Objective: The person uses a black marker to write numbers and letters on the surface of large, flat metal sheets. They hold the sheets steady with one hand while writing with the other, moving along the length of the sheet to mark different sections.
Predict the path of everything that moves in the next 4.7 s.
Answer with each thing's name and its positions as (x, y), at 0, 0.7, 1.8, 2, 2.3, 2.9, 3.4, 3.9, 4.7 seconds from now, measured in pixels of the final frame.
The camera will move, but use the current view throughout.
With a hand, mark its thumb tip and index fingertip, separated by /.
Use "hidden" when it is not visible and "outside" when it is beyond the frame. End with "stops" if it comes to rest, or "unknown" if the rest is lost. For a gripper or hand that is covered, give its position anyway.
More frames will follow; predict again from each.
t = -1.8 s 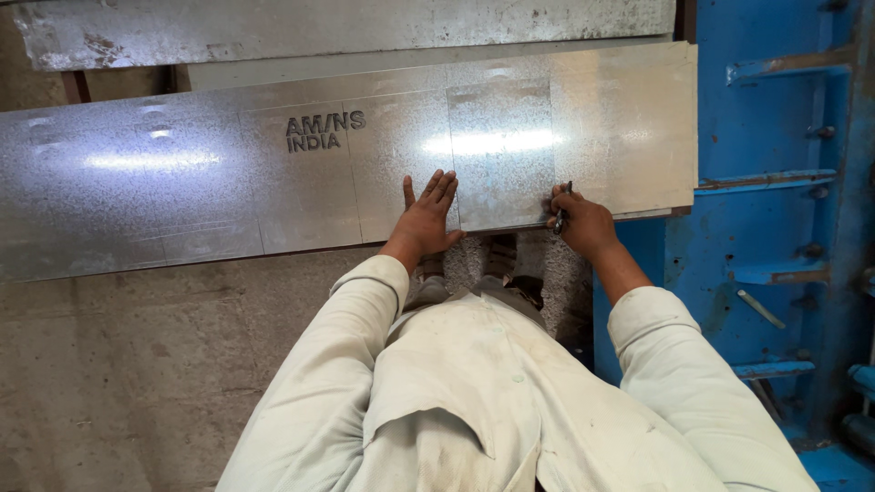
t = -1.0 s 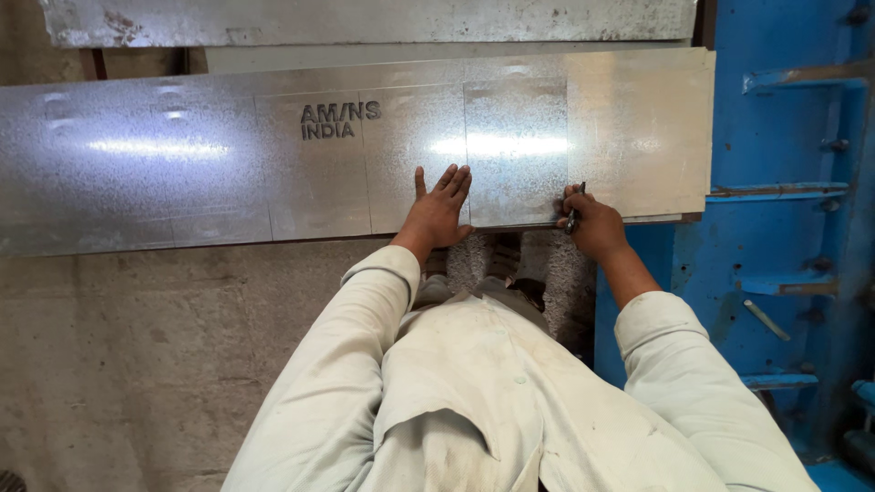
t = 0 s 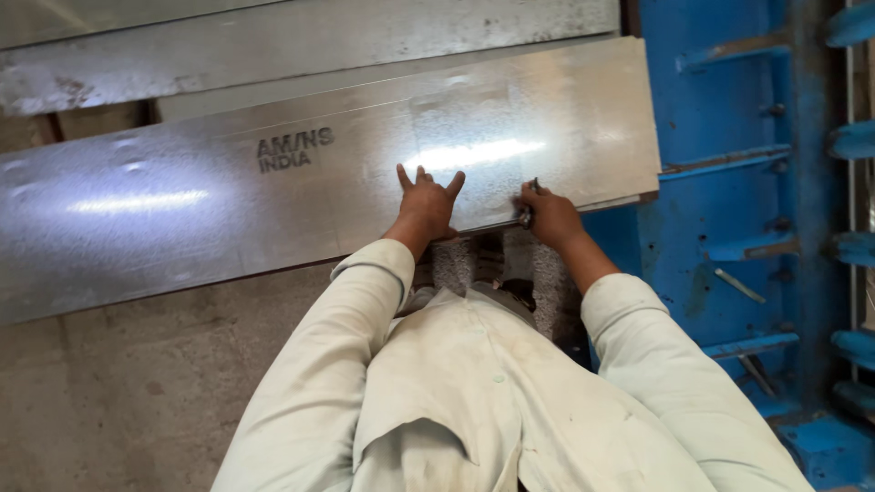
black marker: (530, 201) (549, 184) (474, 101) (471, 102) (464, 103) (475, 208) (492, 203) (465, 93) (481, 168)
small rectangular metal template plate: (468, 159) (452, 167) (408, 169) (407, 169) (406, 167) (405, 168) (406, 167) (408, 167) (414, 169)
left hand: (454, 236)/(460, 175) (429, 224)/(452, 190) (383, 213)/(408, 188) (379, 213)/(408, 188) (382, 212)/(407, 186) (383, 210)/(407, 185) (388, 210)/(409, 184) (385, 211)/(408, 187) (394, 216)/(417, 189)
right hand: (529, 217)/(516, 197) (545, 176)/(535, 176) (464, 102)/(464, 95) (460, 102)/(460, 95) (454, 105)/(456, 98) (466, 211)/(467, 201) (480, 207)/(480, 204) (458, 95)/(458, 86) (474, 176)/(470, 167)

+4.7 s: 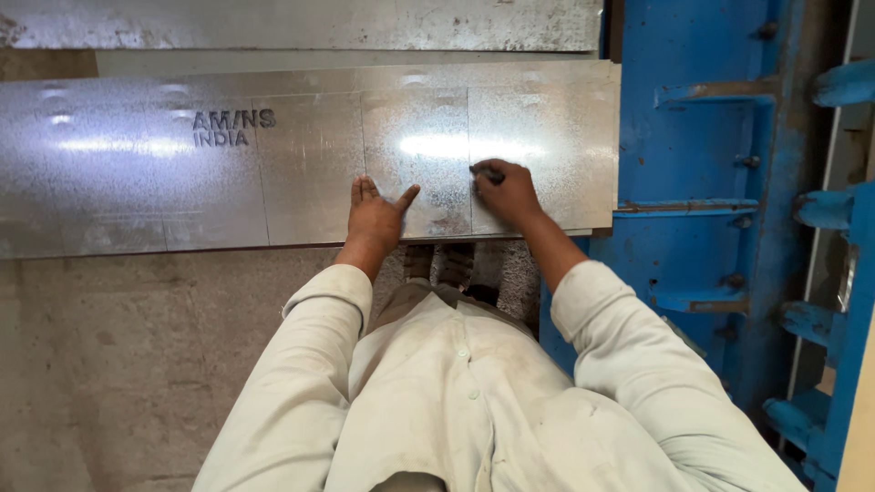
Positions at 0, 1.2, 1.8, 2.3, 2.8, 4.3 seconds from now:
black marker: (487, 172) (507, 136) (484, 108) (476, 126) (480, 205) (580, 247)
small rectangular metal template plate: (417, 163) (414, 173) (407, 175) (408, 175) (411, 171) (524, 187)
left hand: (390, 209)/(417, 184) (383, 218)/(416, 191) (377, 221)/(404, 196) (377, 221)/(407, 194) (382, 224)/(412, 192) (491, 243)/(507, 229)
right hand: (478, 180)/(475, 170) (501, 134)/(500, 129) (475, 106)/(479, 102) (465, 127)/(472, 123) (470, 205)/(477, 199) (561, 254)/(571, 240)

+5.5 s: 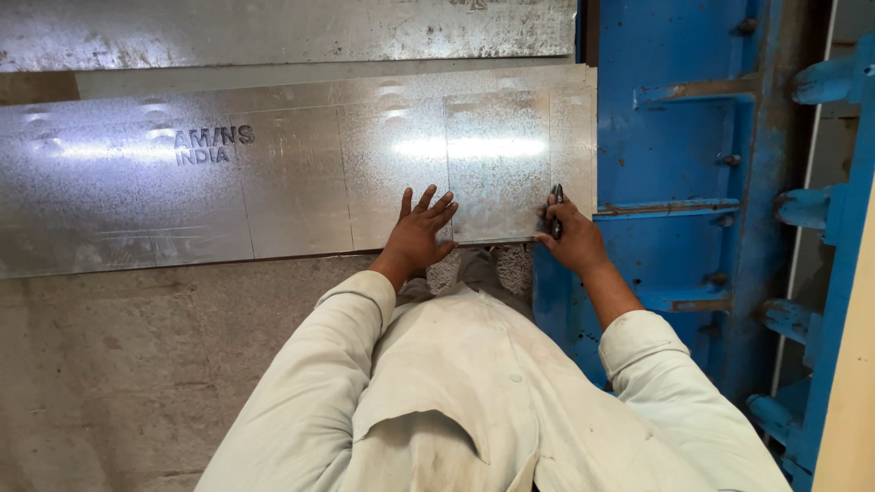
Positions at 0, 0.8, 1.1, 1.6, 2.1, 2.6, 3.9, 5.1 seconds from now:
black marker: (556, 212) (553, 213) (552, 213) (549, 216) (549, 214) (549, 214) (545, 141) (534, 126)
small rectangular metal template plate: (499, 165) (496, 168) (495, 167) (492, 172) (494, 169) (492, 171) (463, 184) (461, 184)
left hand: (453, 246)/(454, 204) (451, 248)/(452, 206) (451, 248)/(451, 205) (449, 250)/(450, 211) (450, 249)/(451, 210) (452, 249)/(452, 209) (431, 238)/(451, 223) (430, 232)/(451, 222)
right hand: (536, 237)/(551, 213) (534, 236)/(546, 216) (533, 231)/(545, 215) (529, 238)/(544, 218) (531, 236)/(544, 216) (532, 234)/(545, 220) (540, 135)/(539, 135) (528, 114)/(531, 129)

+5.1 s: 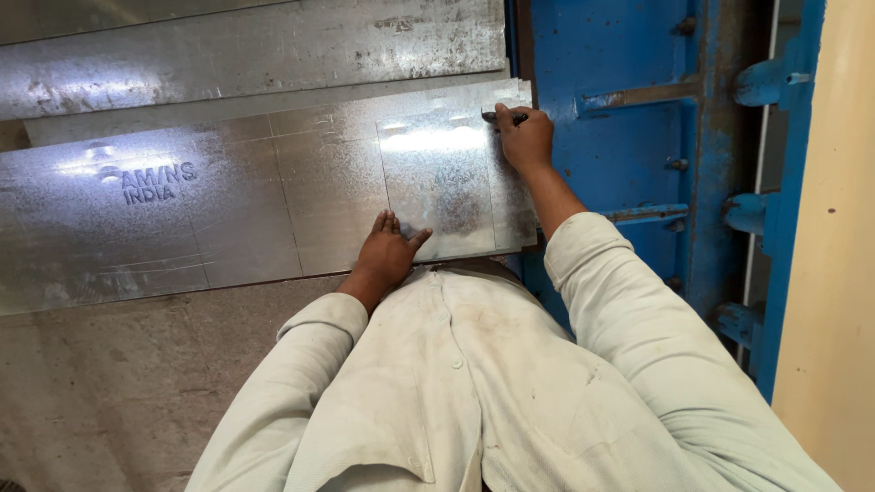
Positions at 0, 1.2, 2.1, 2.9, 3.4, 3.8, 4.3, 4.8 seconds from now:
black marker: (505, 118) (563, 250) (550, 250) (559, 245) (564, 247) (564, 246) (597, 220) (548, 136)
small rectangular metal template plate: (436, 187) (456, 173) (457, 174) (453, 173) (450, 176) (451, 174) (453, 174) (449, 189)
left hand: (409, 241)/(430, 227) (436, 254)/(447, 223) (442, 268)/(448, 225) (432, 254)/(444, 225) (427, 247)/(445, 224) (427, 246)/(445, 223) (430, 257)/(447, 224) (422, 249)/(443, 233)
right hand: (496, 106)/(503, 120) (554, 247)/(553, 243) (541, 252)/(543, 248) (550, 245)/(551, 235) (555, 244)/(555, 235) (555, 242)/(556, 235) (591, 212)/(586, 208) (539, 135)/(536, 130)

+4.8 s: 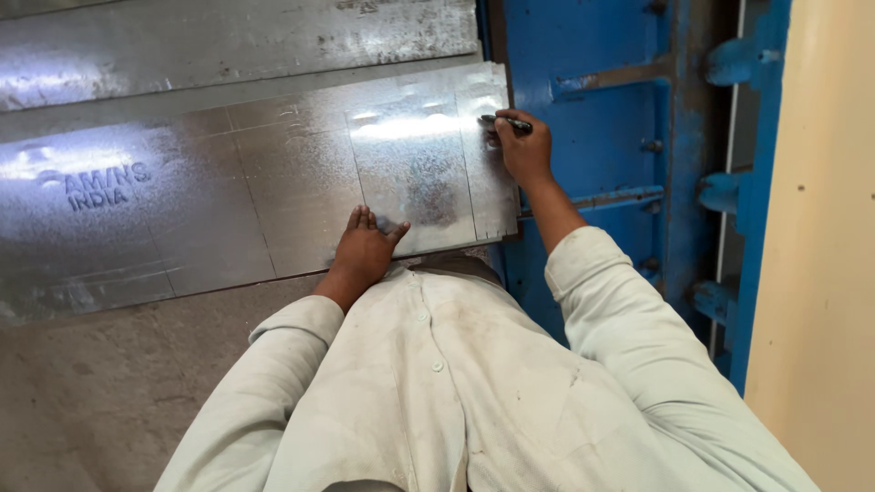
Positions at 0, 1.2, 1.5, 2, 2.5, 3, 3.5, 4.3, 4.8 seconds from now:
black marker: (507, 122) (504, 89) (502, 95) (506, 93) (517, 87) (523, 85) (598, 136) (556, 234) (498, 263)
small rectangular metal template plate: (412, 178) (404, 175) (405, 174) (410, 173) (410, 172) (412, 171) (433, 163) (400, 182) (370, 165)
left hand: (386, 239)/(408, 222) (382, 242)/(405, 226) (384, 239)/(407, 225) (388, 237)/(409, 224) (386, 236)/(409, 223) (389, 236)/(411, 224) (413, 250)/(411, 215) (340, 221)/(333, 196) (346, 212)/(357, 191)
right hand: (498, 121)/(496, 116) (497, 85)/(492, 83) (493, 93)/(490, 86) (495, 91)/(493, 93) (508, 83)/(505, 82) (516, 83)/(513, 94) (589, 128)/(584, 125) (544, 230)/(544, 221) (486, 259)/(489, 244)

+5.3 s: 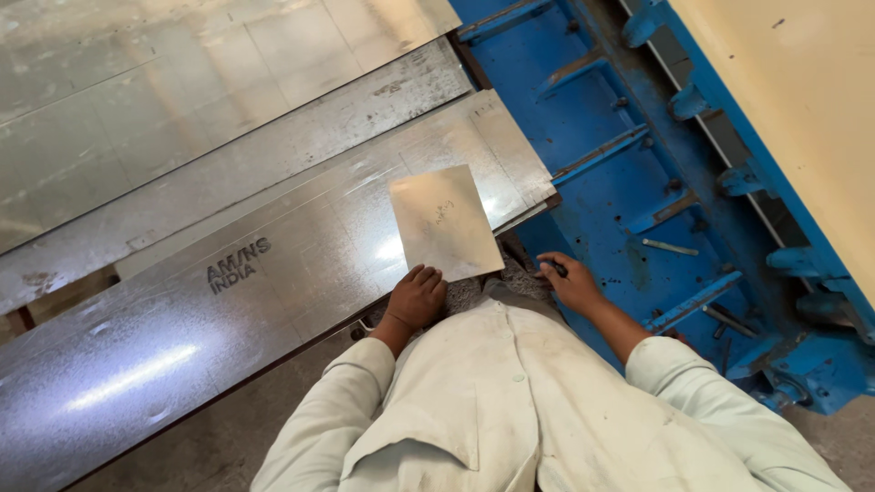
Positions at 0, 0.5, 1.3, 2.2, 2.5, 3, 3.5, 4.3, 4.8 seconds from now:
black marker: (555, 267) (512, 255) (629, 276) (691, 212) (661, 209) (637, 275) (708, 341) (630, 246) (508, 213)
small rectangular metal template plate: (446, 224) (448, 227) (598, 209) (648, 166) (629, 172) stops
left hand: (442, 290)/(442, 282) (448, 293)/(449, 280) (386, 305)/(383, 293) (375, 325)/(369, 317) (379, 326)/(373, 321) (386, 320)/(373, 311) (422, 305)/(412, 295) (524, 232)/(518, 220) (482, 244)/(481, 235)
right hand: (541, 264)/(538, 257) (497, 251)/(498, 254) (615, 262)/(617, 257) (704, 194)/(705, 192) (668, 189)/(668, 187) (631, 281)/(629, 262) (702, 334)/(711, 330) (616, 244)/(631, 238) (493, 252)/(496, 236)

